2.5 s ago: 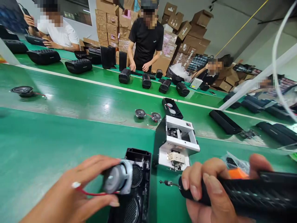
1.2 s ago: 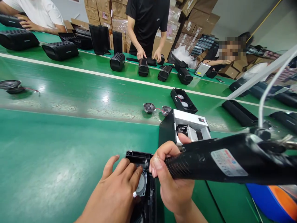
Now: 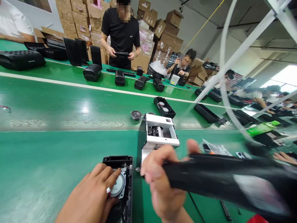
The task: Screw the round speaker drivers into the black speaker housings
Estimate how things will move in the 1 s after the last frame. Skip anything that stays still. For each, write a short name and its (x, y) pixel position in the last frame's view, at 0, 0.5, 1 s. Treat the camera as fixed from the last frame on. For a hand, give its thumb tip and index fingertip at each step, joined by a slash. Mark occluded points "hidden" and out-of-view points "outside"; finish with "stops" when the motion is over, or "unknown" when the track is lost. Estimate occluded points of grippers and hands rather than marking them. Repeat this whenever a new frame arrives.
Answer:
black electric screwdriver: (218, 178) (217, 159) (172, 204)
black speaker housing: (118, 192) (120, 197) (119, 202)
right hand: (155, 163)/(184, 144) (166, 150)/(187, 139) (144, 211)/(148, 215)

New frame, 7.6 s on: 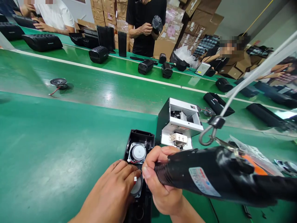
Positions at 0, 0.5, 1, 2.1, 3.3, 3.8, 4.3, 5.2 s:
black electric screwdriver: (204, 173) (192, 177) (285, 149) outside hidden hidden (208, 192) (269, 190)
black speaker housing: (138, 173) (139, 168) (140, 163) (141, 159) (143, 164) stops
round speaker driver: (136, 185) (137, 176) (138, 168) hidden (141, 169) stops
right hand: (143, 170)/(153, 157) (144, 172)/(160, 153) (199, 131)/(226, 126) (254, 151)/outside unknown

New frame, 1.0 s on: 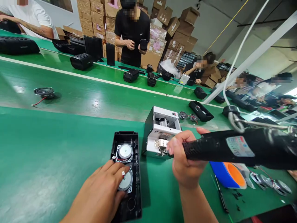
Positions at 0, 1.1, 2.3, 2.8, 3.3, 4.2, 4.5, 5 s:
black electric screwdriver: (230, 147) (242, 172) hidden hidden (180, 192) (221, 181) (230, 155) (205, 180)
left hand: (114, 187)/(129, 173) (152, 150)/(154, 156) (126, 193)/(135, 199) (133, 210)/(137, 191) outside/(133, 175) (116, 189)/(135, 176) (115, 188)/(133, 174) (116, 191)/(134, 177)
right hand: (175, 137)/(194, 131) (209, 151)/(259, 147) unknown

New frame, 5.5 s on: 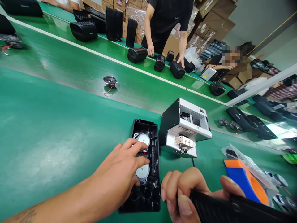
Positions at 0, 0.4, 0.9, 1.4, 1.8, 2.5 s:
black electric screwdriver: (227, 209) (220, 206) (223, 213) hidden outside hidden
black speaker housing: (145, 164) (144, 163) (144, 163) (138, 158) (133, 159) (135, 159)
round speaker driver: (143, 141) (143, 141) (143, 141) (138, 140) (124, 149) (125, 150)
round speaker driver: (142, 170) (142, 170) (142, 170) (138, 168) (145, 165) (147, 165)
left hand: (129, 177)/(149, 166) (129, 179)/(148, 167) (131, 170)/(150, 165) (119, 164)/(132, 168) (133, 181)/(144, 164) (138, 181)/(146, 164)
right hand: (184, 197)/(224, 186) (176, 188)/(208, 181) (159, 187)/(184, 185) (222, 157)/(269, 145) (217, 140)/(262, 135) unknown

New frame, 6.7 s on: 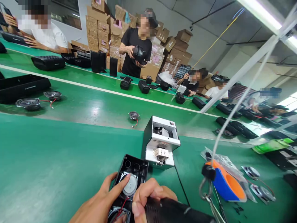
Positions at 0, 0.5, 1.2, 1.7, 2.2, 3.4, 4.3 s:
black electric screwdriver: (174, 214) (240, 177) (204, 198) (180, 164) (179, 181) (235, 172) (181, 208)
right hand: (141, 200)/(157, 193) (183, 153)/(220, 146) (178, 179)/(193, 186) (141, 166)/(157, 149) (134, 176)/(149, 163) (179, 152)/(215, 144) (161, 200)/(185, 191)

